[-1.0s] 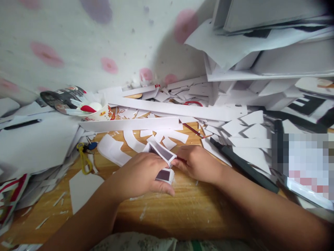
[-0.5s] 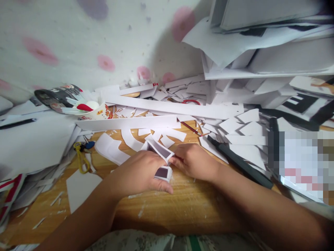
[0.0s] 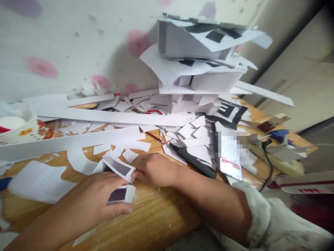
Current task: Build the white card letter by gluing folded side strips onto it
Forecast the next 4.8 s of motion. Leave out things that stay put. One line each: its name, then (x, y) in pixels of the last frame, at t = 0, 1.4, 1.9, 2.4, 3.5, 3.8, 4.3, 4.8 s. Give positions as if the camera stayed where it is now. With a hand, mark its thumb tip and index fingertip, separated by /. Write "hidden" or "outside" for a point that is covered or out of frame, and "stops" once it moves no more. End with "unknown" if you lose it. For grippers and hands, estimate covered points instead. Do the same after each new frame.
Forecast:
white card letter: (102, 171) (103, 182) (107, 194) (104, 196) (98, 196) stops
long white card strip: (70, 143) (70, 143) (88, 155) (88, 148) (133, 122) (129, 131) (125, 143) (104, 94)
left hand: (130, 207)/(132, 186) (86, 201)/(95, 174) (66, 233)/(75, 234) (43, 235)/(64, 233) (13, 149)/(15, 142) outside outside outside
right hand: (133, 176)/(139, 176) (146, 159)/(145, 164) (151, 148)/(146, 147) (148, 149)/(146, 132) (196, 112)/(198, 113) (192, 118)/(196, 113) (181, 122)/(190, 110) (138, 143)/(125, 141)

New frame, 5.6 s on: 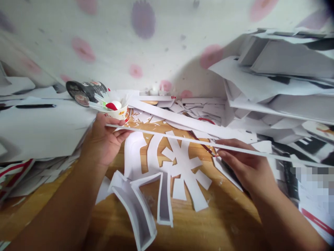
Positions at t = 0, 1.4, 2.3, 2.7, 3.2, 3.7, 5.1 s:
white card letter: (159, 178) (159, 178) (159, 178) (159, 172) (159, 164) (167, 163) (164, 173)
long white card strip: (201, 142) (182, 168) (235, 179) (233, 170) (224, 161) (270, 121) (243, 161)
left hand: (103, 108)/(113, 122) (117, 114)/(120, 109) (144, 137)/(143, 123) (133, 137)/(138, 131) (145, 125)/(148, 120) (195, 194)/(197, 149) (167, 154)/(171, 155)
right hand: (218, 151)/(217, 140) (206, 204)/(187, 168) (227, 176)/(208, 158) (235, 173)/(214, 153) (228, 179)/(223, 134) (233, 171)/(246, 146) (216, 159)/(210, 155)

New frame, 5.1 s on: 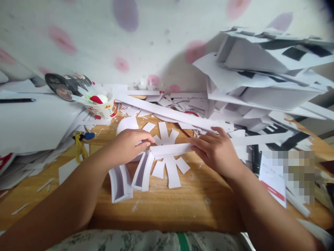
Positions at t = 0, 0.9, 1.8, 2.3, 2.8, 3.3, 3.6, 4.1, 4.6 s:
long white card strip: (214, 144) (213, 150) (216, 149) (212, 148) (212, 149) (213, 149) (206, 141) (208, 146) (212, 144)
black utility knife: (222, 162) (222, 162) (222, 162) (222, 162) (224, 182) (225, 199) (227, 206) (214, 163) (188, 153)
left hand: (150, 142)/(154, 144) (155, 149)/(156, 153) (158, 150)/(159, 153) (157, 150)/(154, 154) (157, 149)/(156, 154) (156, 149)/(156, 154) (155, 149)/(153, 155) (156, 149)/(154, 155) (156, 150)/(157, 154)
right hand: (193, 145)/(189, 142) (192, 150)/(193, 153) (191, 148)/(193, 152) (238, 156)/(232, 156) (229, 188)/(209, 172) (217, 186)/(203, 170) (208, 195)/(201, 164) (185, 166)/(187, 157) (170, 158)/(173, 155)

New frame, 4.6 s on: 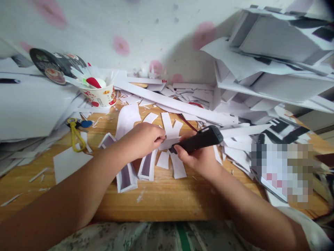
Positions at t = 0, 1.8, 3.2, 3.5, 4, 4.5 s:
long white card strip: (222, 134) (210, 136) (201, 114) (203, 113) stops
black utility knife: (198, 142) (269, 114) (186, 137) (178, 141) (177, 143) (174, 146)
left hand: (161, 139)/(161, 144) (160, 138)/(161, 142) (147, 111)/(145, 118) (147, 113)/(145, 118) (146, 114)/(146, 118) (143, 112)/(144, 117)
right hand: (178, 147)/(180, 144) (217, 116)/(222, 101) (181, 155)/(183, 119) (175, 158)/(174, 121) (176, 158)/(173, 123) (174, 161)/(170, 124)

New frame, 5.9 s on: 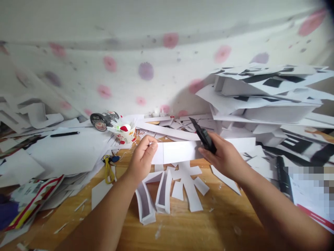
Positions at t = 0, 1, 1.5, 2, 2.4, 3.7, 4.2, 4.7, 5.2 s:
long white card strip: (201, 150) (200, 153) (206, 153) (228, 142) (221, 143) stops
small white card piece: hidden hidden (149, 156) (159, 151) (169, 158) hidden (171, 156) (175, 159) (166, 143)
black utility knife: (205, 137) (208, 147) (210, 143) (207, 133) (197, 151) (203, 159) stops
blue hot glue gun: hidden hidden hidden hidden outside outside outside (295, 223) (201, 171)
left hand: (155, 143)/(156, 149) (155, 155)/(155, 164) (145, 147)/(149, 156) (163, 146)/(163, 147) (170, 153)/(167, 154) unknown
right hand: (202, 148)/(199, 137) (202, 151)/(204, 152) (204, 152)/(209, 154) (207, 138)/(210, 129) (201, 153)/(203, 141) outside unknown

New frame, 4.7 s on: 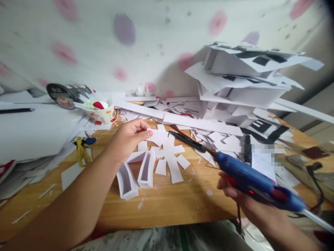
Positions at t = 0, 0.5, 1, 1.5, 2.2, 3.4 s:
small white card piece: (158, 137) (148, 121) (153, 122) (153, 123) (153, 124) (154, 134)
blue hot glue gun: (253, 183) (184, 148) (184, 149) (187, 146) (197, 142) (199, 139)
left hand: (155, 133)/(149, 132) (144, 122)/(139, 127) (149, 126)/(142, 129) (151, 127)/(142, 130) (150, 126)/(140, 132) (150, 130)/(143, 136)
right hand: (224, 189)/(221, 177) (173, 156)/(176, 157) (174, 155)/(180, 159) (178, 152)/(182, 158) (182, 147)/(185, 153) (185, 149)/(188, 155)

